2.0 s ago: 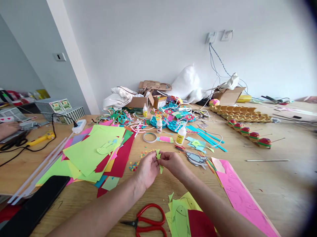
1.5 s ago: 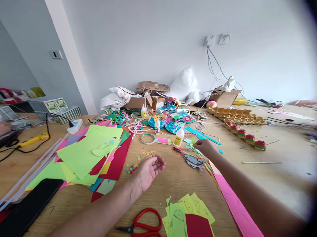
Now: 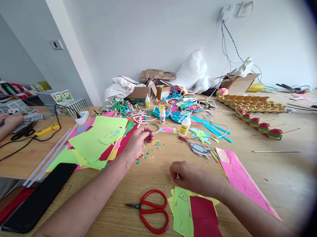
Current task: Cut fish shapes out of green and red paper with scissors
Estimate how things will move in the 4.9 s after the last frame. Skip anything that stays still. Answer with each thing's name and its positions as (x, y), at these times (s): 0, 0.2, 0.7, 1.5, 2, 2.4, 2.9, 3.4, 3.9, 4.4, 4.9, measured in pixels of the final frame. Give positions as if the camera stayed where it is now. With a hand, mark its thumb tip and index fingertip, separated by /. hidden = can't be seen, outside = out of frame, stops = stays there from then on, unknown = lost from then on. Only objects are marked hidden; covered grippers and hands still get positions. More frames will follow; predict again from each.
red-handled scissors: (150, 209) (150, 209) (150, 209) (150, 209) (150, 209) (150, 209) (150, 209) (150, 209) (145, 207) (200, 135) (189, 128)
green paper with fish outline: (183, 212) (183, 212) (183, 212) (182, 215) (182, 213) (182, 194) (175, 150) (158, 136) (145, 126) (159, 124) (161, 124)
left hand: (151, 133)/(151, 132) (155, 139)/(157, 138) (162, 149)/(164, 149) (167, 159)/(172, 162) (166, 161)/(171, 162) (169, 156)/(171, 157) (174, 150)/(172, 151) (164, 137)/(162, 139) (153, 127)/(151, 127) (166, 126)/(165, 129) (172, 129)/(168, 136)
right hand: (180, 178)/(176, 183) (188, 149)/(187, 151) (199, 133)/(199, 131) (184, 207)/(175, 192) (185, 207)/(178, 195) (188, 190)/(187, 187) (180, 148)/(182, 156) (178, 147)/(180, 157) (153, 207)/(151, 205) (185, 131)/(188, 132) (173, 126)/(179, 125)

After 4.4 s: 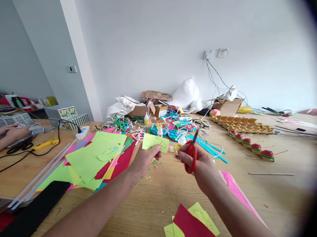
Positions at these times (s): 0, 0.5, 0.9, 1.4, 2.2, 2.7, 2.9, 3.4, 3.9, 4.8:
red-handled scissors: (191, 155) (181, 148) (181, 151) (179, 166) (185, 185) stops
green paper with fish outline: (156, 143) (157, 143) (154, 143) (149, 141) (160, 149) stops
left hand: (162, 146)/(161, 148) (167, 149)/(163, 155) (164, 147)/(161, 153) (159, 142)/(161, 152) (170, 154)/(173, 157) stops
right hand: (178, 151)/(182, 152) (167, 146)/(173, 145) (167, 146)/(171, 145) (166, 153)/(169, 167) (172, 173)/(174, 188) stops

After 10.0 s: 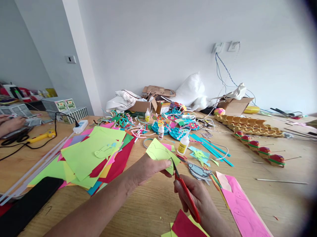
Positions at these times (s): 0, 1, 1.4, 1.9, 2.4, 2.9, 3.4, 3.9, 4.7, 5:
left hand: (174, 163)/(175, 163) (174, 162)/(174, 163) (174, 161)/(174, 162) (174, 162)/(174, 162) (173, 162)/(172, 164) stops

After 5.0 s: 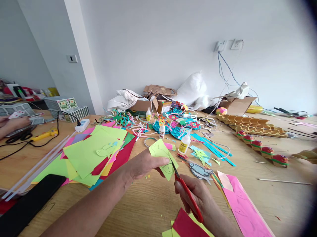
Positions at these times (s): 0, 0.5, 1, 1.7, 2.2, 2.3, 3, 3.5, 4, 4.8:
green paper with fish outline: (163, 157) (164, 157) (168, 159) (170, 160) (170, 160) (170, 160) (170, 161) (167, 160) (167, 162) (167, 164)
left hand: (172, 161)/(171, 162) (171, 155)/(167, 164) (175, 156)/(173, 167) (175, 158)/(174, 170) (175, 158)/(174, 171) (175, 158)/(174, 171) (174, 158)/(174, 169) (174, 159)/(173, 167) (173, 161)/(172, 167) (175, 164)/(172, 170)
right hand: (172, 180)/(180, 196) (172, 177)/(175, 196) (175, 175)/(173, 194) stops

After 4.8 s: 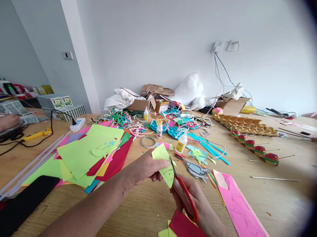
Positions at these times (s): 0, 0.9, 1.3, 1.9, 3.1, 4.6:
red-handled scissors: (185, 194) (189, 195) (196, 174) (205, 170) (185, 195) (187, 193)
green paper with fish outline: (164, 163) (155, 154) (167, 178) (181, 157) (167, 149) (171, 150)
left hand: (172, 164)/(169, 169) (162, 156)/(162, 154) (165, 180)/(165, 182) (176, 161)/(173, 161) (167, 155)/(169, 163) (176, 158)/(176, 153)
right hand: (170, 176)/(170, 194) (180, 181)/(184, 210) (177, 172)/(180, 169) (189, 162)/(194, 166) (172, 178)/(170, 201) (177, 174)/(173, 194)

